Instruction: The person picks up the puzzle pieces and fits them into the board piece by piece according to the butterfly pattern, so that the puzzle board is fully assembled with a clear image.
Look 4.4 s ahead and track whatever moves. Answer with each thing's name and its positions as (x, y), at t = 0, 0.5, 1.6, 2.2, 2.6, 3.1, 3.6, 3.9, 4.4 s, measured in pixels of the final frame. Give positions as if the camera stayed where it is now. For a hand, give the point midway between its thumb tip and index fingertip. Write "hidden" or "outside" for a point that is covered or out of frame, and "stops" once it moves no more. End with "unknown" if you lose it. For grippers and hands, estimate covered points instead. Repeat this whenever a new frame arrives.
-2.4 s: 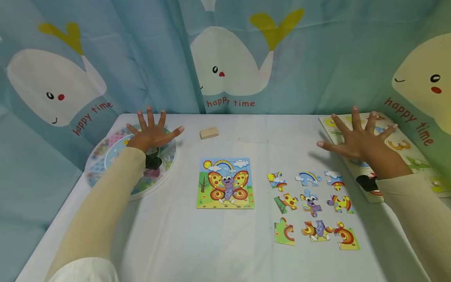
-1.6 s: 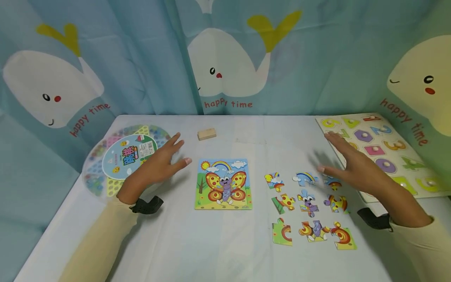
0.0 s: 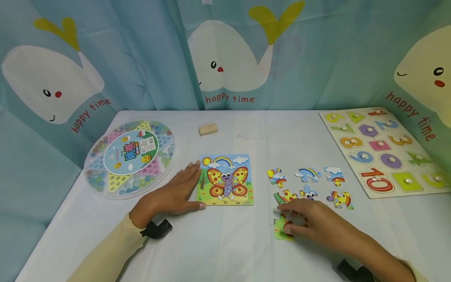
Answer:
green corner puzzle piece: (283, 229) (282, 228) (283, 230) (276, 218) (268, 207) (241, 202) (220, 193) (215, 190) (215, 189)
right hand: (288, 220) (288, 223) (290, 222) (287, 212) (279, 201) (251, 195) (232, 185) (227, 183) (225, 182)

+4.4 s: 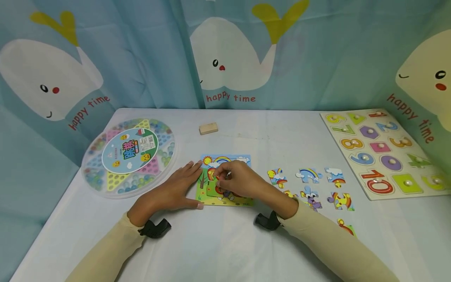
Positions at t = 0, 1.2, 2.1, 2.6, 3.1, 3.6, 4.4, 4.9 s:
right hand: (226, 182) (218, 185) (218, 192) (220, 186) (234, 180) (255, 182) (285, 197) (301, 207)

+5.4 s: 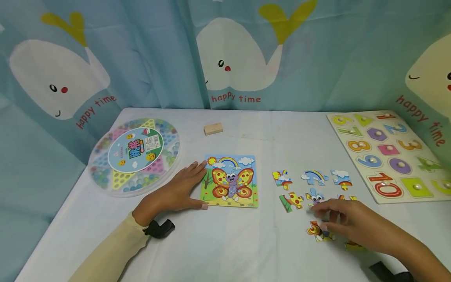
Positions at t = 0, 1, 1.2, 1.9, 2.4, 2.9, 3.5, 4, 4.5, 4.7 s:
purple butterfly body puzzle piece: (322, 230) (322, 230) (322, 230) (323, 231) (322, 231) (323, 234) (319, 231) (308, 225) (296, 218) (291, 213)
right hand: (324, 219) (331, 229) (331, 230) (334, 234) (333, 233) (335, 231) (333, 227) (323, 221) (312, 215) (305, 210)

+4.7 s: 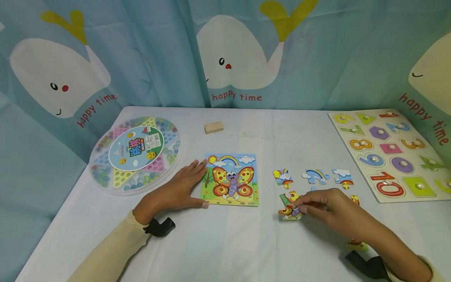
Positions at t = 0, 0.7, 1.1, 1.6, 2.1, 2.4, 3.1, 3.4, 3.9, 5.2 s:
purple butterfly body puzzle piece: (291, 212) (276, 204) (265, 201) (252, 196) (241, 193) (236, 192) (231, 191) stops
right hand: (306, 209) (292, 202) (281, 200) (269, 194) (255, 191) (250, 190) (242, 187) (241, 187) (241, 187) (240, 190)

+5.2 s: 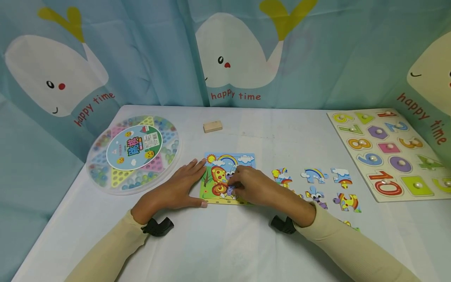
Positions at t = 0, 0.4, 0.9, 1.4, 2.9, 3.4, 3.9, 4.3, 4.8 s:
right hand: (239, 189) (237, 192) (237, 193) (239, 187) (284, 194) (304, 204) (331, 208) (350, 218) (363, 231)

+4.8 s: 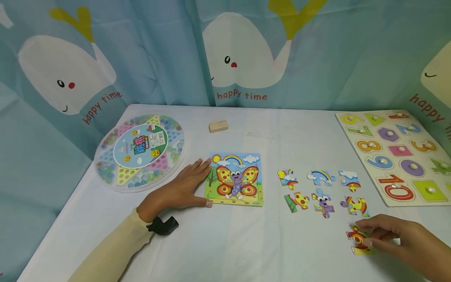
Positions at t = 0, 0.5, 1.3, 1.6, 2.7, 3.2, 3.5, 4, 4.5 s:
red wing corner puzzle piece: (361, 240) (361, 241) (361, 241) (363, 244) (357, 232) (332, 220) (321, 212) (300, 206) (284, 206)
right hand: (372, 236) (369, 241) (368, 244) (371, 239) (371, 225) (347, 215) (336, 208) (314, 204) (294, 202)

